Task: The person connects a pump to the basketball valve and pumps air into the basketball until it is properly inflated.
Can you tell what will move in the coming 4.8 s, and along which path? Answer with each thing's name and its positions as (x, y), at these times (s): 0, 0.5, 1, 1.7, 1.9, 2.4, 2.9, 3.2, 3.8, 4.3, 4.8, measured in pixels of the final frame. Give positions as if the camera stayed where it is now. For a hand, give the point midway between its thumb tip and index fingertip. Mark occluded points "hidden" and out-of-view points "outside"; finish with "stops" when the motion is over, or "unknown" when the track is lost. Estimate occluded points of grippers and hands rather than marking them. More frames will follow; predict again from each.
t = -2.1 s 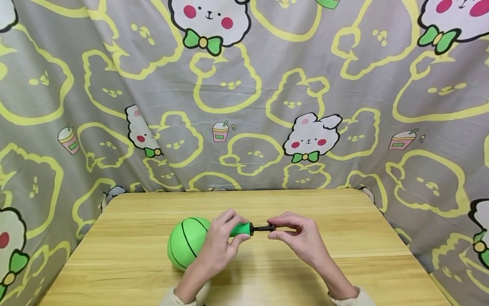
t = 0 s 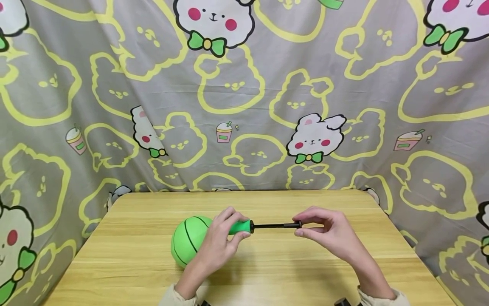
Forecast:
green and black hand pump: (246, 226) (245, 227) (248, 230) (254, 233) (253, 232) (248, 228) (245, 225) (243, 225) (245, 227) (250, 231) (254, 233)
left hand: (251, 231) (250, 231) (254, 234) (260, 238) (259, 237) (253, 232) (250, 229) (249, 229) (251, 232) (256, 237) (258, 238)
right hand: (298, 228) (291, 228) (276, 232) (268, 235) (273, 235) (287, 230) (298, 226) (295, 225) (283, 227) (267, 233) (268, 235)

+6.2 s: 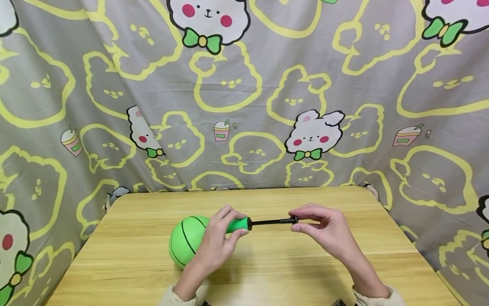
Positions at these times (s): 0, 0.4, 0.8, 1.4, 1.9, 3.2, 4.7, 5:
green and black hand pump: (243, 224) (245, 225) (247, 228) (252, 231) (249, 228) (245, 226) (252, 232) (249, 229)
left hand: (248, 228) (250, 230) (253, 233) (256, 237) (253, 233) (251, 230) (258, 238) (253, 234)
right hand: (293, 222) (283, 225) (273, 229) (264, 234) (276, 231) (288, 226) (271, 236) (280, 232)

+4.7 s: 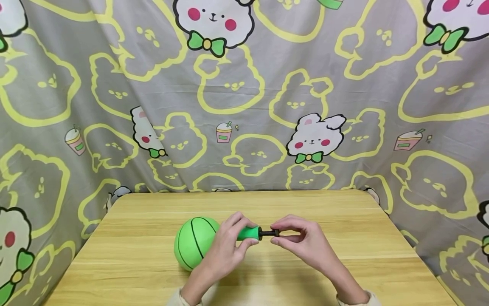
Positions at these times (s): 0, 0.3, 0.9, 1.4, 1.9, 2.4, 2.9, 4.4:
green and black hand pump: (254, 233) (250, 230) (246, 227) (246, 226) (248, 229) (250, 231) (254, 235) (246, 227)
left hand: (259, 239) (255, 235) (250, 231) (251, 230) (254, 234) (256, 237) (260, 241) (251, 231)
right hand: (272, 237) (281, 233) (298, 227) (294, 227) (284, 230) (276, 233) (267, 237) (299, 228)

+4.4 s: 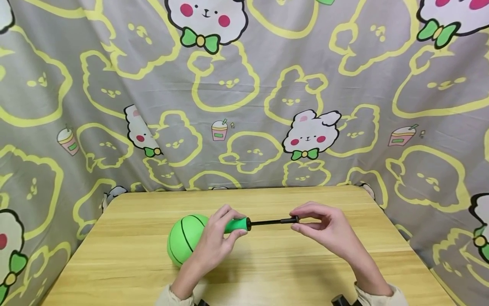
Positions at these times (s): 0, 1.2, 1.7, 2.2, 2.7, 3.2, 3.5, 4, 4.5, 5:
green and black hand pump: (242, 224) (246, 229) (250, 231) (251, 230) (245, 226) (242, 224) (242, 225) (244, 226) (246, 228) (250, 231)
left hand: (247, 228) (253, 234) (256, 237) (257, 236) (250, 231) (247, 228) (248, 229) (250, 231) (253, 233) (256, 237)
right hand: (294, 225) (272, 230) (264, 233) (265, 234) (280, 227) (294, 222) (293, 223) (283, 226) (273, 229) (263, 233)

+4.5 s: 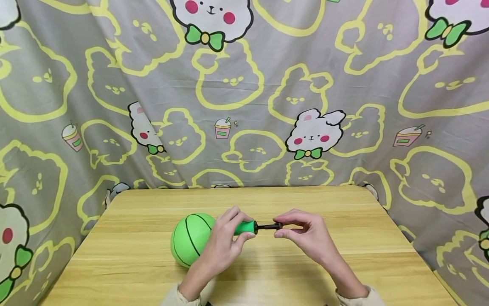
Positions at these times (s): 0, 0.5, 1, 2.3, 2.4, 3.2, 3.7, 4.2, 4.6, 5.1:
right hand: (276, 229) (266, 232) (270, 233) (298, 222) (297, 222) (283, 225) (274, 229) (266, 232) (266, 235) (281, 236)

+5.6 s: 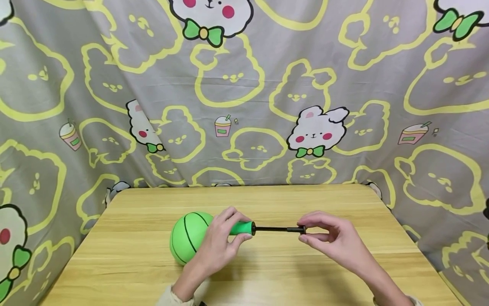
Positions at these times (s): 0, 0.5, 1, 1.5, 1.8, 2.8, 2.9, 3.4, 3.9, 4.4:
green and black hand pump: (248, 228) (251, 230) (253, 230) (255, 229) (256, 229) (244, 223) (243, 222) (241, 220) (240, 221) (243, 224)
left hand: (253, 233) (257, 235) (260, 235) (262, 235) (263, 234) (250, 227) (248, 226) (246, 224) (245, 226) (249, 229)
right hand: (301, 236) (296, 234) (285, 234) (276, 233) (268, 232) (282, 224) (286, 222) (292, 217) (278, 221) (270, 226)

